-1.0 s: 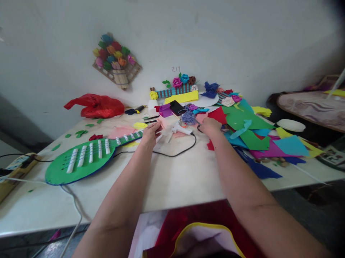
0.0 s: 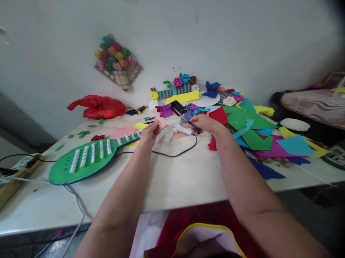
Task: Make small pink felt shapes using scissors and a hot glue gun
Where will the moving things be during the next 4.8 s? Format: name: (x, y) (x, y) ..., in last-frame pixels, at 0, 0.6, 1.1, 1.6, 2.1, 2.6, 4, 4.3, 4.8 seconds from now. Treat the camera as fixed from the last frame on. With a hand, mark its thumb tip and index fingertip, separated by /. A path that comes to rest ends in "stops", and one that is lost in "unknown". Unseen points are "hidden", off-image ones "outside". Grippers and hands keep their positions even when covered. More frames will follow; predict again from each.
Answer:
black-handled scissors: (186, 120) (178, 129) (174, 130) stops
right hand: (183, 126)/(187, 129) (179, 136)/(180, 135) (173, 138)/(177, 138) (171, 138)/(176, 138) (172, 138)/(176, 137) (172, 138)/(176, 138) stops

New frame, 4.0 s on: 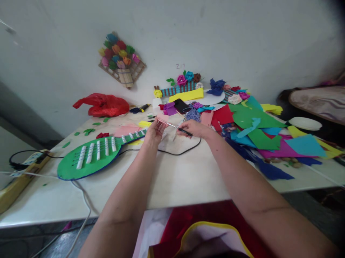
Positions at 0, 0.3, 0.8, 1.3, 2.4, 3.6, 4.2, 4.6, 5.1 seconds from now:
left hand: (157, 119)/(158, 119) (157, 119)/(158, 119) (158, 119)/(159, 118) (158, 120)/(160, 119) (157, 120)/(159, 120) (160, 120)/(161, 119) (163, 122)/(163, 121) stops

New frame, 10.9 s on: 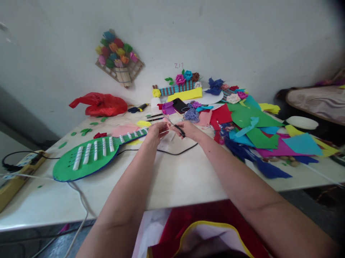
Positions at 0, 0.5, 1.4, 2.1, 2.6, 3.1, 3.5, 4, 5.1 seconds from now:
black-handled scissors: (174, 125) (182, 115) (188, 112) (187, 111) (186, 111) (183, 113) (183, 115) (181, 122) (181, 126)
small pink felt piece: (168, 125) (172, 131) (172, 132) (177, 123) (175, 123) (175, 123) (170, 122) stops
left hand: (167, 123)/(167, 123) (174, 128)/(172, 129) (177, 130)/(174, 132) (168, 120)/(174, 123) (176, 123)/(176, 126) (177, 125)/(178, 125) (173, 123)/(173, 119) (173, 123)/(172, 121) (173, 124)/(172, 125)
right hand: (169, 129)/(174, 132) (176, 123)/(179, 117) (181, 116)/(185, 113) (178, 117)/(183, 113) (178, 115)/(181, 114) (177, 117)/(179, 116) (177, 120)/(179, 118) (177, 124)/(179, 128) (177, 130)/(181, 133)

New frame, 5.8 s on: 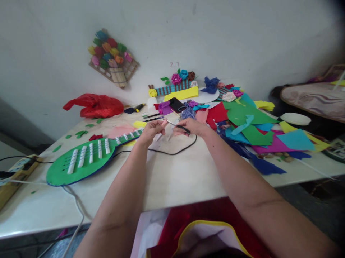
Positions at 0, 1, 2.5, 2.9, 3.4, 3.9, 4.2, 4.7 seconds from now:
right hand: (174, 131)/(179, 134) (174, 127)/(172, 131) (172, 129)/(176, 133) (172, 127)/(173, 131) (172, 129)/(176, 133) (172, 130)/(171, 130) (171, 132)/(172, 131) (172, 127)/(171, 126)

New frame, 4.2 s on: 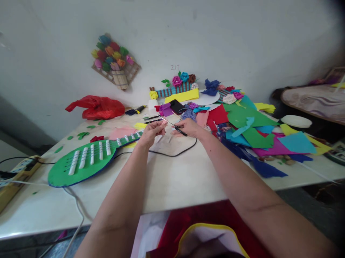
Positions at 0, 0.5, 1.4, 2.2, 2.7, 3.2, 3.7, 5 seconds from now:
black-handled scissors: (175, 126) (176, 123) (175, 123) (176, 118) (176, 120) (176, 125) (178, 120) (176, 126)
small pink felt piece: (164, 123) (165, 124) (171, 130) (167, 124) (164, 124) (165, 124) (170, 123) (166, 122)
left hand: (165, 125)/(166, 125) (165, 126)/(166, 125) (173, 133)/(172, 135) (167, 123)/(167, 125) (164, 119)/(166, 122) (165, 121)/(167, 120) (169, 122)/(170, 123) (168, 124)/(166, 127)
right hand: (172, 134)/(173, 133) (172, 129)/(172, 128) (173, 130)/(171, 124) (168, 125)/(172, 119) (168, 125)/(172, 122) (169, 130)/(171, 127) (172, 125)/(173, 122) (171, 128)/(175, 134)

